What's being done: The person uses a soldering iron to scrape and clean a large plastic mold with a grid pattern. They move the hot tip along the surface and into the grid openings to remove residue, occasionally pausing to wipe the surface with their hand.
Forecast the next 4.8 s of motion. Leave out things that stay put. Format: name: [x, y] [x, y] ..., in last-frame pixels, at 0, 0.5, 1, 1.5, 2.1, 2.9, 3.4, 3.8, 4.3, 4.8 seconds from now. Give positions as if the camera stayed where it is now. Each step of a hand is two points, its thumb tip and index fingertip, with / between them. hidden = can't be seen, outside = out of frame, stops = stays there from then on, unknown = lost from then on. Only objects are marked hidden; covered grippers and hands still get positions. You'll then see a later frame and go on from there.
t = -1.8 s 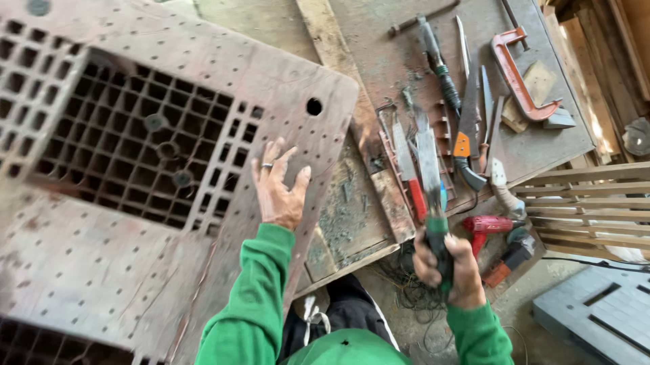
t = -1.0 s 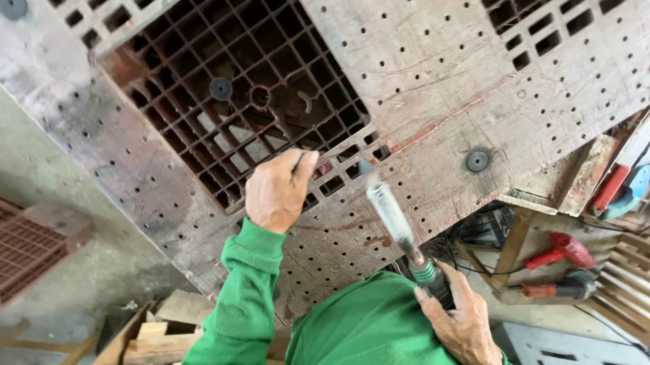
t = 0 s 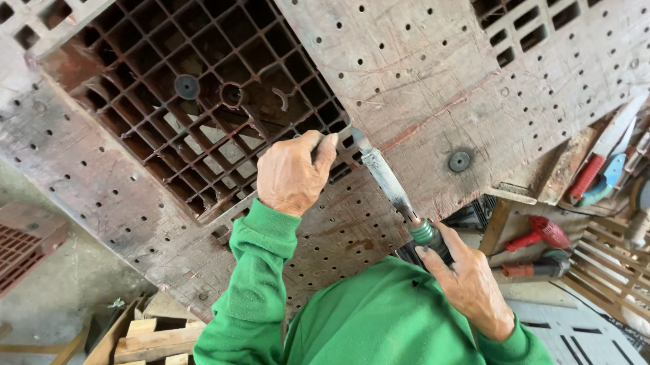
soldering iron with green and black handle: [413, 219] [407, 227] [406, 220] [410, 225] [419, 229] [393, 229] [395, 234] [394, 229] [421, 227] [421, 225]
left hand: [335, 136]/[317, 154] [327, 154]/[307, 170] [331, 158]/[317, 154] [342, 153]/[321, 155] [343, 152]/[323, 155] [327, 175]/[305, 140] [311, 181]/[294, 142] [318, 175]/[295, 154] [348, 176]/[326, 162] [346, 175]/[322, 163]
right hand: [425, 252]/[433, 226] [426, 256]/[444, 255] [420, 250]/[427, 249] [414, 254]/[424, 237] [426, 261]/[431, 245] [404, 262]/[413, 248] [406, 267]/[414, 253] [404, 261]/[415, 245] [431, 259]/[439, 238] [432, 254]/[440, 231]

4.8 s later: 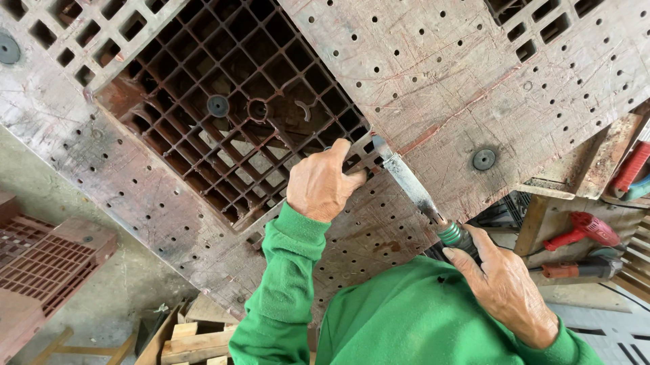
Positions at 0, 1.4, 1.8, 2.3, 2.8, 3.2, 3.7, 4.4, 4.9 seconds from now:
soldering iron with green and black handle: [441, 222] [454, 220] [452, 213] [451, 213] [468, 229] [448, 237] [451, 229] [455, 231] [454, 234]
left hand: [363, 172]/[338, 160] [312, 132]/[299, 114] [339, 210]/[334, 200] [344, 210]/[341, 201] [333, 157]/[321, 149] [349, 153]/[331, 152] [346, 147]/[327, 147] [349, 148]/[331, 153] [350, 148]/[333, 152]
right hand: [453, 252]/[461, 229] [472, 249]/[476, 227] [470, 238]/[473, 213] [466, 237]/[470, 211] [480, 262]/[482, 243] [460, 269]/[466, 249] [462, 259]/[474, 239] [466, 259]/[478, 236] [460, 258]/[474, 234]

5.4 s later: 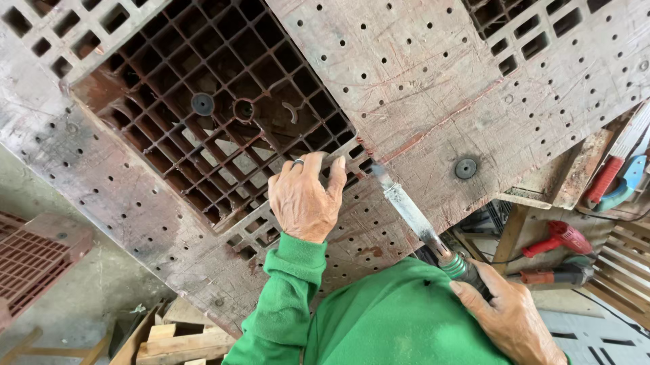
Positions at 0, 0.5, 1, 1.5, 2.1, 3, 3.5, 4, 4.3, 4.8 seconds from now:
soldering iron with green and black handle: [444, 254] [449, 237] [461, 228] [471, 265] [447, 244] [438, 238] [435, 241] [436, 237] [438, 238] [439, 245]
right hand: [450, 282]/[464, 262] [464, 273]/[486, 244] [482, 263]/[506, 236] [473, 310]/[476, 268] [469, 278]/[458, 286] [464, 270]/[450, 251] [460, 268]/[449, 256] [460, 263]/[444, 253] [461, 264]/[446, 250] [466, 271]/[451, 259]

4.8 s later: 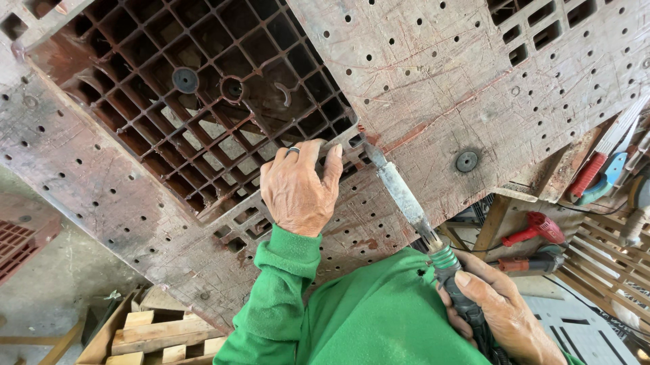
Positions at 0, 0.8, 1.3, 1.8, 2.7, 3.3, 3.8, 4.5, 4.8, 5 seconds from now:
soldering iron with green and black handle: [435, 244] [432, 228] [427, 228] [429, 233] [422, 226] [427, 224] [425, 232] [430, 220] [441, 213] [442, 202]
right hand: [461, 273]/[445, 259] [456, 259]/[438, 241] [445, 263]/[431, 235] [452, 260]/[433, 242] [445, 253]/[422, 240] [453, 254]/[429, 243] [448, 258]/[424, 244] [441, 267]/[447, 219] [468, 272]/[457, 222] [495, 268]/[461, 210]

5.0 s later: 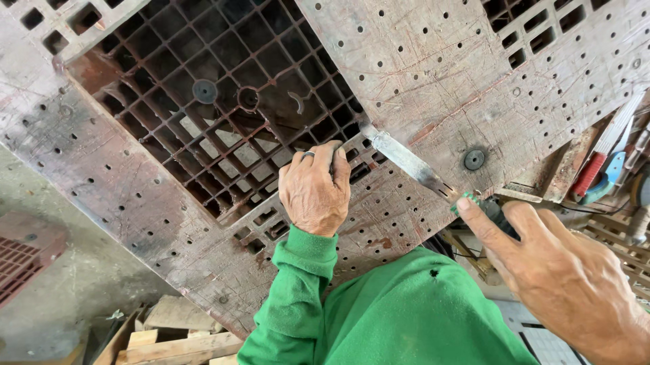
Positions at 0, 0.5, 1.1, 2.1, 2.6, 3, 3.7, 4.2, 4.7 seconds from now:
soldering iron with green and black handle: [454, 197] [467, 176] [520, 169] [481, 186] [480, 178] [477, 182] [474, 182] [478, 205] [472, 205]
right hand: [511, 259]/[473, 203] [521, 233]/[477, 184] [572, 210]/[533, 157] [525, 218]/[497, 186] [527, 199]/[505, 181] [526, 203]/[500, 185] [519, 207]/[495, 184] [520, 229]/[495, 206] [515, 230]/[489, 206]

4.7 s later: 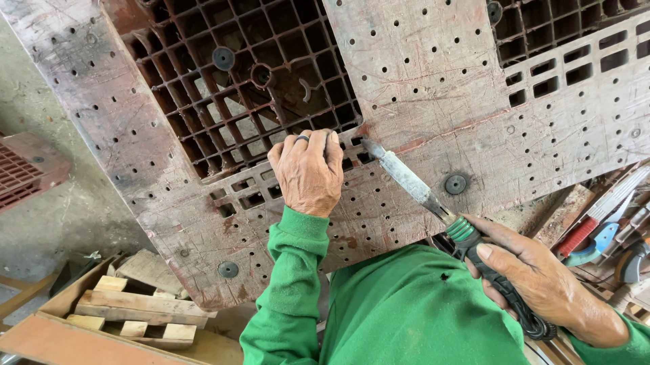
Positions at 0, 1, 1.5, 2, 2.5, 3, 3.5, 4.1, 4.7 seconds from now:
soldering iron with green and black handle: [449, 218] [448, 229] [436, 228] [425, 229] [479, 236] [451, 224] [467, 186] [486, 185] [564, 188]
left hand: [335, 135]/[328, 137] [331, 135]/[327, 138] [332, 134]/[328, 133] [334, 135]/[329, 131] [335, 143]/[331, 124] [193, 250]/[195, 233] [350, 278]/[359, 273] [398, 274]/[392, 268] [381, 284]/[376, 290]
right hand: [484, 249]/[465, 223] [476, 262]/[462, 234] [463, 262]/[450, 234] [449, 265]/[436, 234] [475, 294]/[466, 250] [448, 268]/[443, 235] [455, 223]/[458, 203] [478, 219]/[475, 207] [536, 220]/[535, 204]

